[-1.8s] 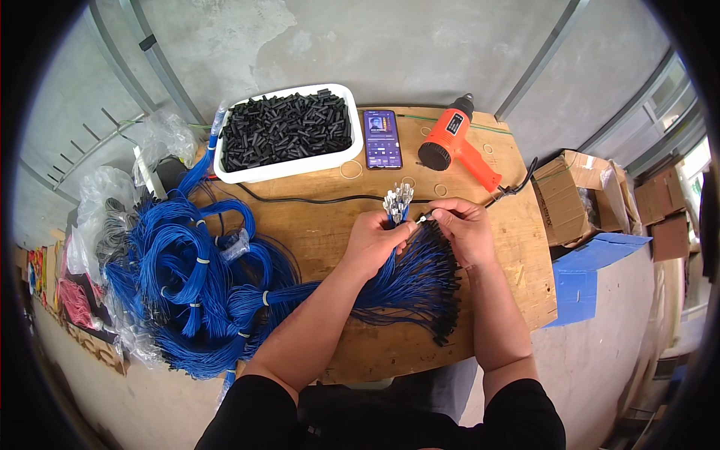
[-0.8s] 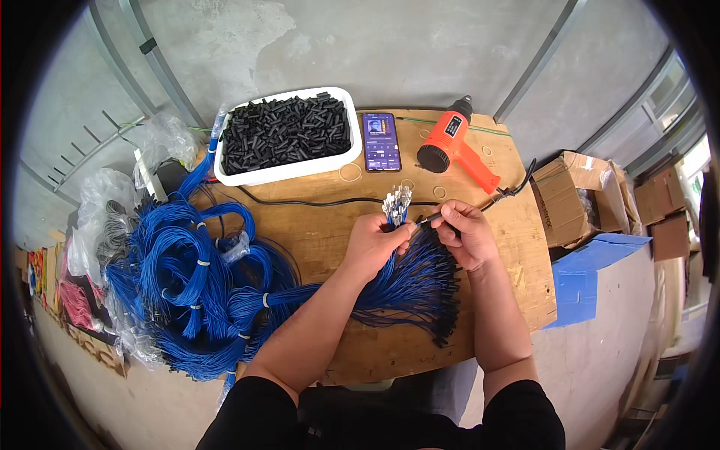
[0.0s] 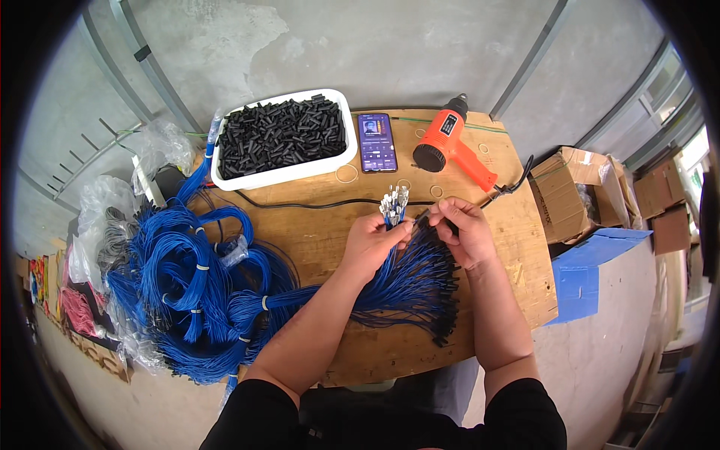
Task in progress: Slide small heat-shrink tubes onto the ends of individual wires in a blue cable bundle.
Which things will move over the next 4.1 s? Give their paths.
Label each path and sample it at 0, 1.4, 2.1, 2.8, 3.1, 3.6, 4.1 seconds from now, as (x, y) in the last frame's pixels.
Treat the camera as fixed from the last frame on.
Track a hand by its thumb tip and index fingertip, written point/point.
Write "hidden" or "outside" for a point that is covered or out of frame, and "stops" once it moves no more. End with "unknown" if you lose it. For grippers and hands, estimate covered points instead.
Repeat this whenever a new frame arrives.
small black heat-shrink tube: hidden hidden hidden (441, 198) (434, 204) (422, 215) (422, 218)
right hand: (446, 202)/(437, 208) (427, 219)/(427, 216) (441, 209)/(434, 207) (450, 199)/(445, 194) (447, 202)/(438, 205) (429, 216)/(426, 209) (430, 216)/(427, 210)

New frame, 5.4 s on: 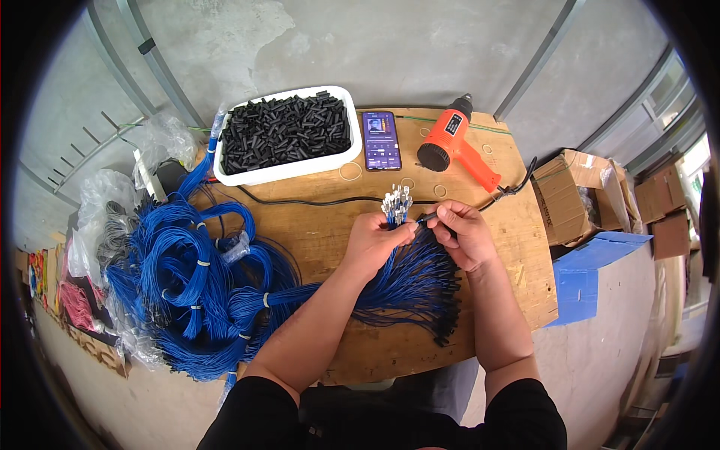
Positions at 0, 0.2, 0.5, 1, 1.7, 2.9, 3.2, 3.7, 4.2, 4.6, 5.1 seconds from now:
small black heat-shrink tube: hidden hidden hidden hidden hidden (452, 201) (457, 212) (454, 215) (435, 209) (429, 212) (429, 213)
right hand: (444, 206)/(433, 209) (441, 207)/(431, 211) (443, 205)/(434, 209) (449, 202)/(442, 198) (441, 210)/(438, 206) (460, 197)/(455, 192) (463, 193)/(455, 196) (457, 195)/(445, 196) (442, 207)/(428, 200) (434, 215)/(432, 207) (436, 212)/(431, 202)

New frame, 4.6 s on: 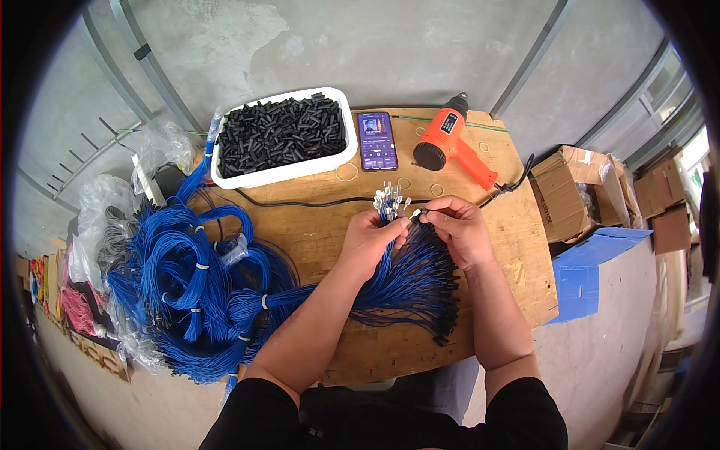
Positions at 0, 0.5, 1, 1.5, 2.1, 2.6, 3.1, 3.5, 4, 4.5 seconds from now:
right hand: (431, 214)/(429, 206) (432, 212)/(427, 201) (430, 216)/(426, 203) (430, 216)/(427, 205) (432, 218)/(428, 209) (431, 215)/(428, 212) (443, 203)/(436, 206) (442, 206)/(433, 212) (442, 208)/(433, 215) (445, 202)/(440, 206)

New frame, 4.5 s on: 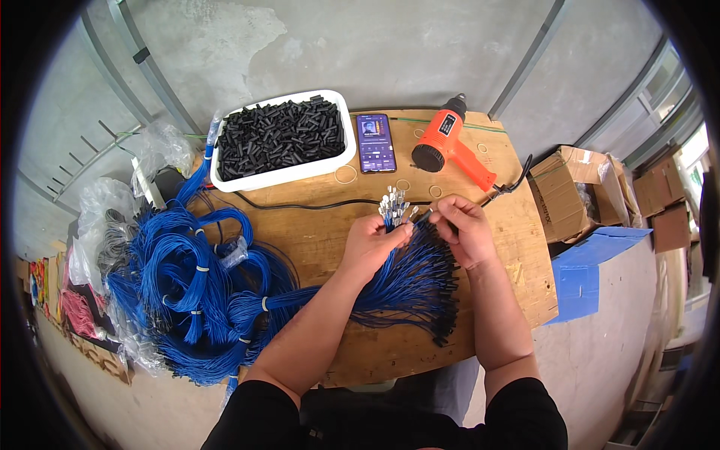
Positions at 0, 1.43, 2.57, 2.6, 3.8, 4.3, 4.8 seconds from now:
small black heat-shrink tube: hidden (443, 199) (423, 214) (423, 214) (429, 214) (427, 219) (423, 221)
right hand: (444, 204)/(440, 208) (454, 198)/(445, 190) (428, 216)/(426, 207) (428, 216)/(426, 206) (441, 203)/(433, 207) (438, 207)/(429, 212) (435, 210)/(429, 214)

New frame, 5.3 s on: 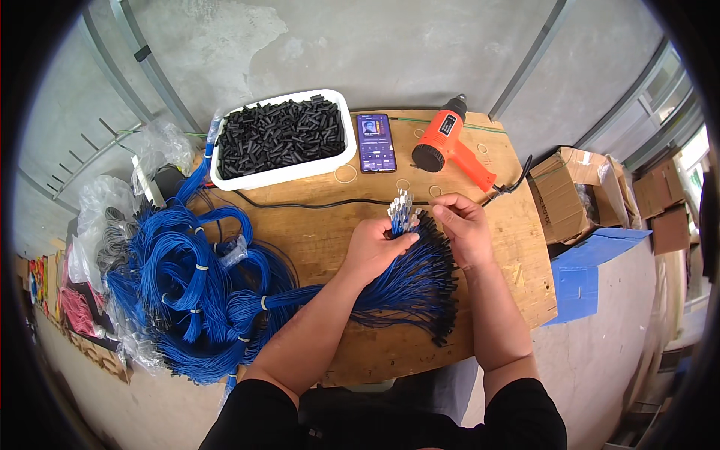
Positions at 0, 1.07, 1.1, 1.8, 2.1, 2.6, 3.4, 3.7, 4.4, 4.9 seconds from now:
small black heat-shrink tube: hidden hidden hidden hidden hidden (441, 197) (422, 213) (423, 213) (424, 215) (431, 215)
left hand: (414, 235)/(413, 230) (412, 232)/(412, 230) (412, 232)/(412, 230) (409, 226)/(406, 229) (408, 223)/(405, 227) (408, 223)/(406, 228) (406, 222)/(403, 229) (407, 225)/(402, 233) stops
right hand: (438, 208)/(436, 205) (429, 216)/(429, 216) (429, 216)/(429, 216) (454, 198)/(452, 191) (459, 198)/(454, 190) (446, 200)/(441, 191) (427, 215)/(424, 207) (429, 213)/(425, 204) (430, 213)/(427, 207) (443, 204)/(433, 210)

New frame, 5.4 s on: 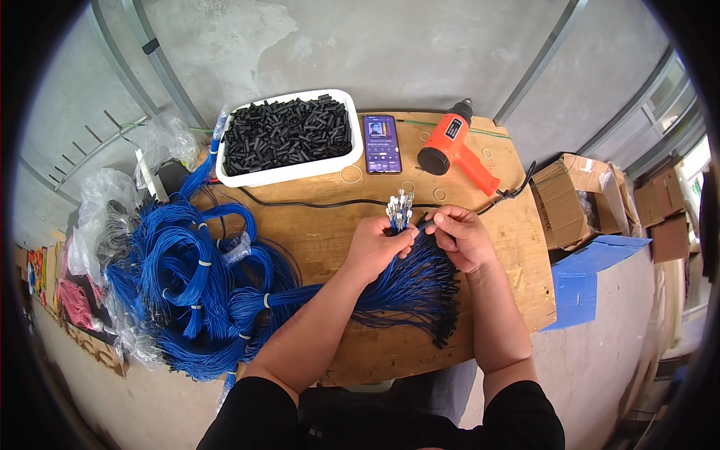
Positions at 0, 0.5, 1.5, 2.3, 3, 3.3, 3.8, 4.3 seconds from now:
small black heat-shrink tube: hidden hidden hidden (460, 204) (435, 212) (427, 215) stops
right hand: (439, 214)/(432, 217) (443, 209)/(441, 209) (430, 221)/(430, 222) (458, 206)/(457, 195) (442, 211)/(429, 200) (434, 219)/(430, 208) stops

